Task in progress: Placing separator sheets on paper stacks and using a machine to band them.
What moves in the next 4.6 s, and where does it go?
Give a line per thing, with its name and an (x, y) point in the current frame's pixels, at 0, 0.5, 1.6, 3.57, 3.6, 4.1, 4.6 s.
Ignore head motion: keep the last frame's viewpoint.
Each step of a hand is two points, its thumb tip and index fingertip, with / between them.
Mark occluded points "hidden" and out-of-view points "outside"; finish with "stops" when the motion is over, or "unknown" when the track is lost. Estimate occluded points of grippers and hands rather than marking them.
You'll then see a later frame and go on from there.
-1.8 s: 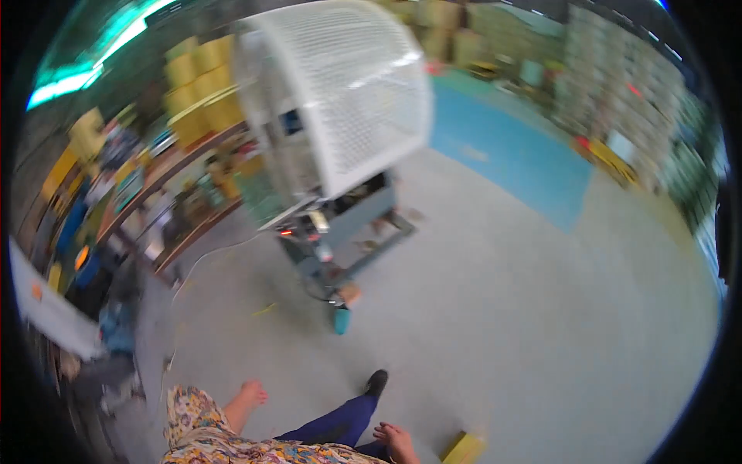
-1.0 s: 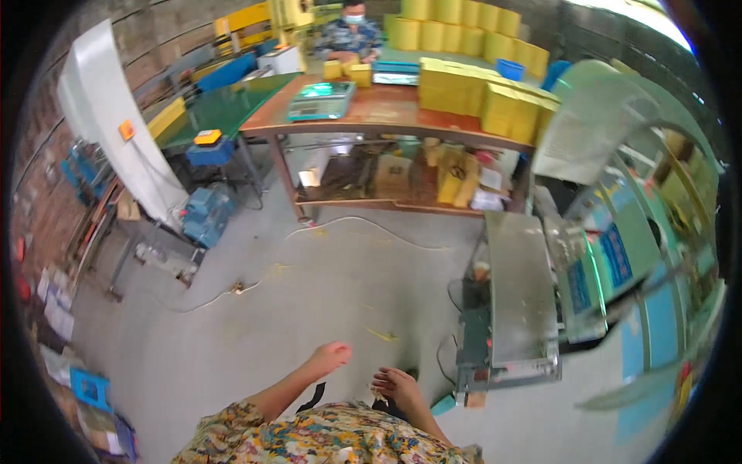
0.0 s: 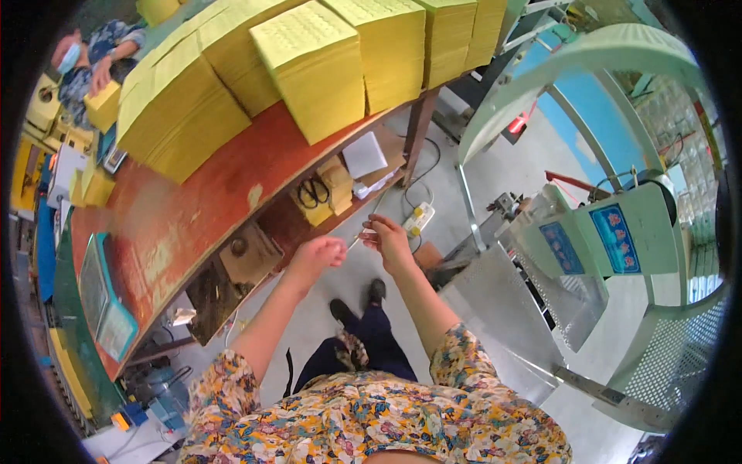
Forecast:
left hand: (336, 249)/(343, 247) (360, 167)/(360, 170) (365, 157)/(367, 165) (374, 171)/(374, 167) (373, 171)/(374, 167) (376, 169)/(375, 166) (355, 182)/(357, 173)
right hand: (373, 223)/(367, 218) (380, 174)/(384, 170) (376, 173)/(373, 165) (379, 164)/(380, 167) (378, 165)/(379, 167) (379, 165)/(377, 169) (360, 189)/(361, 189)

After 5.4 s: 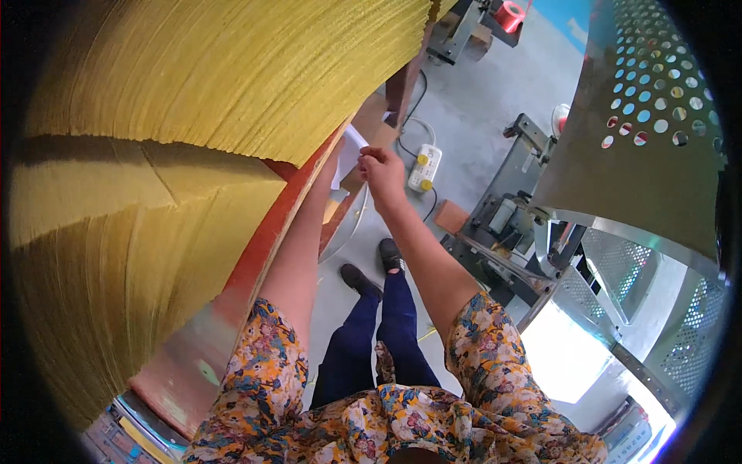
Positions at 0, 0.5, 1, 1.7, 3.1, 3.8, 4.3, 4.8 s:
white separator sheet: (341, 166) (339, 175) (336, 173) (361, 241) (67, 373) (50, 276) (54, 283) (39, 302)
white separator sheet: (354, 145) (354, 145) (355, 142) (385, 212) (143, 392) (174, 349) (181, 369) (178, 364)
left hand: (341, 140)/(334, 149) (339, 135)/(340, 143) (339, 137)/(340, 142) (355, 263)/(359, 242) (74, 399)/(78, 395) (47, 296)/(56, 307) (49, 302)/(58, 312) unknown
right hand: (362, 157)/(359, 153) (356, 158)/(351, 153) (358, 160)/(352, 155) (394, 238)/(383, 240) (147, 395)/(150, 394) (185, 348)/(188, 343) (187, 359)/(183, 353) (185, 356)/(182, 349)

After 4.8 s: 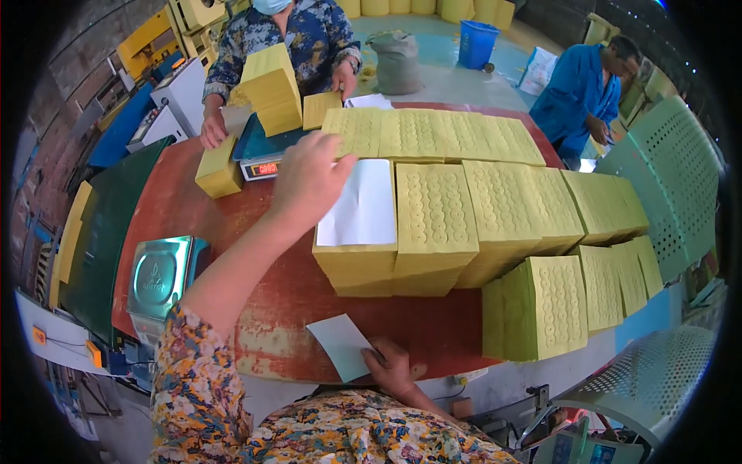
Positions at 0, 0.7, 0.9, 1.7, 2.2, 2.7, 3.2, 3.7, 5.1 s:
yellow paper stack: (357, 260) (357, 259) (359, 258) (346, 266) (353, 369) (335, 397) (310, 365) (319, 342) (314, 347)
white separator sheet: (359, 204) (366, 215) (368, 216) (339, 232) (326, 367) (335, 407) (277, 348) (247, 340) hidden
white separator sheet: (343, 346) (343, 343) (349, 335) (353, 323) (355, 397) (358, 389) (362, 380) (389, 348) (382, 354)
left hand: (349, 160)/(333, 155) (372, 184)/(367, 170) (372, 185)/(365, 178) (352, 201)/(348, 193) (346, 334)/(359, 308) (362, 389)/(377, 371) (302, 320)/(320, 298) (261, 328)/(268, 317) (239, 314)/(263, 313)
right hand: (366, 351)/(367, 345) (367, 349)/(369, 344) (374, 338)/(377, 334) (373, 323)/(377, 315) (371, 395)/(369, 386) (371, 399)/(366, 383) (377, 392)/(370, 378) (393, 367)/(383, 353) (381, 377)/(379, 352)

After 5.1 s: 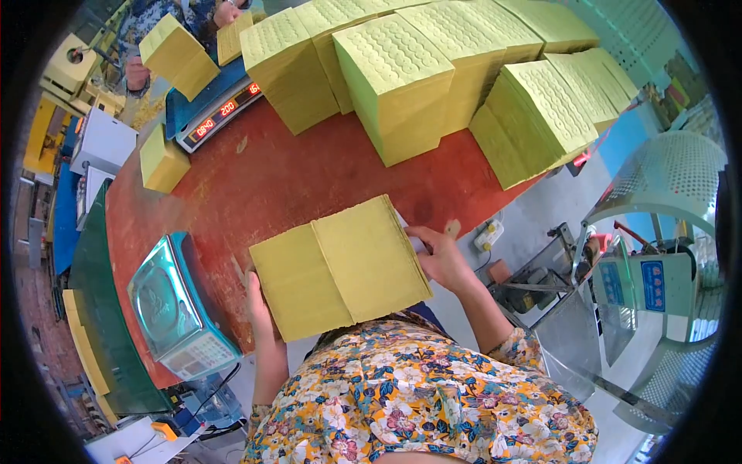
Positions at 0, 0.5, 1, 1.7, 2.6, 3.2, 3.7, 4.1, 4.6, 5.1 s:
yellow paper stack: (339, 267) (339, 270) (346, 262) (352, 260) (349, 269) (335, 267) (382, 268) (532, 340) (589, 362) (589, 364)
left hand: (249, 276)/(271, 261) (250, 269)/(277, 258) (261, 265)/(286, 251) (279, 264)/(295, 257) (276, 279)/(289, 268) (264, 281)/(274, 277) (295, 284)/(297, 271) (469, 322)/(484, 304) (569, 355)/(569, 348) (565, 352)/(573, 345)
right hand: (420, 259)/(404, 235) (421, 262)/(404, 238) (411, 250)/(412, 235) (409, 250)/(409, 233) (415, 248)/(407, 238) (404, 239)/(394, 230) (465, 274)/(455, 249) (560, 377)/(567, 358) (600, 380)/(603, 374) (598, 391)/(600, 387)

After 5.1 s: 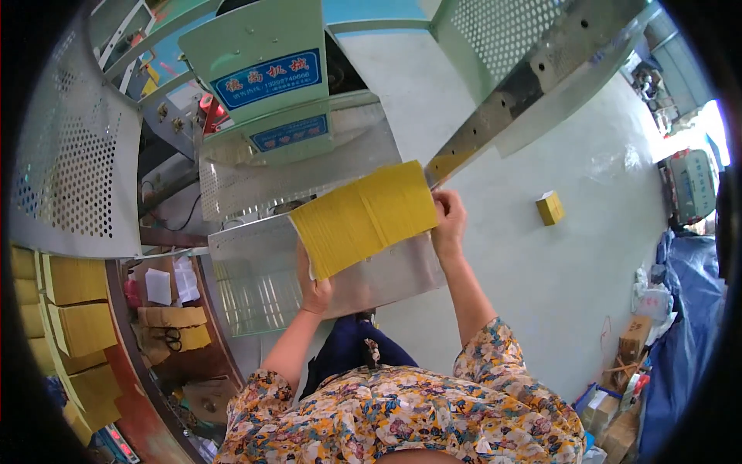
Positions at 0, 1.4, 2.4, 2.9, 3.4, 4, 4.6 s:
yellow paper stack: (364, 219) (374, 216) (329, 249) (334, 247) (343, 246) (339, 179) (344, 186)
left hand: (324, 262)/(320, 245) (311, 252)/(318, 235) (258, 250)/(279, 245) (264, 261)/(283, 251) (282, 256)/(302, 242) (286, 180)/(288, 169) (290, 194)/(291, 183)
right hand: (433, 201)/(430, 194) (462, 229)/(459, 206) (393, 222)/(381, 228) (399, 228)/(389, 223) (404, 220)/(392, 208) (396, 166)/(387, 156) (396, 169)/(383, 162)

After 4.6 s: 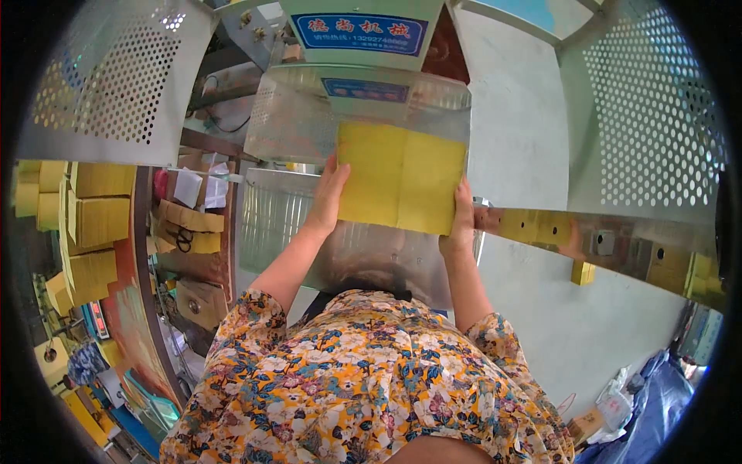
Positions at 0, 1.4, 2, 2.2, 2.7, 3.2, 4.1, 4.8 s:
yellow paper stack: (401, 177) (371, 224) (379, 241) (403, 298) (501, 388) (568, 370) (595, 327) (578, 298)
left hand: (342, 166)/(348, 150) (324, 229)/(320, 224) (322, 212)/(340, 211) (365, 254)/(384, 258) (529, 358)/(526, 352) (594, 348)/(585, 351) (603, 320)/(599, 311) (577, 296)/(581, 283)
right hand: (459, 185)/(451, 167) (441, 223)/(428, 215) (443, 245)/(432, 231) (460, 317)/(453, 299) (498, 409)/(501, 396) (558, 390)/(559, 380) (594, 343)/(591, 336) (579, 313)/(575, 310)

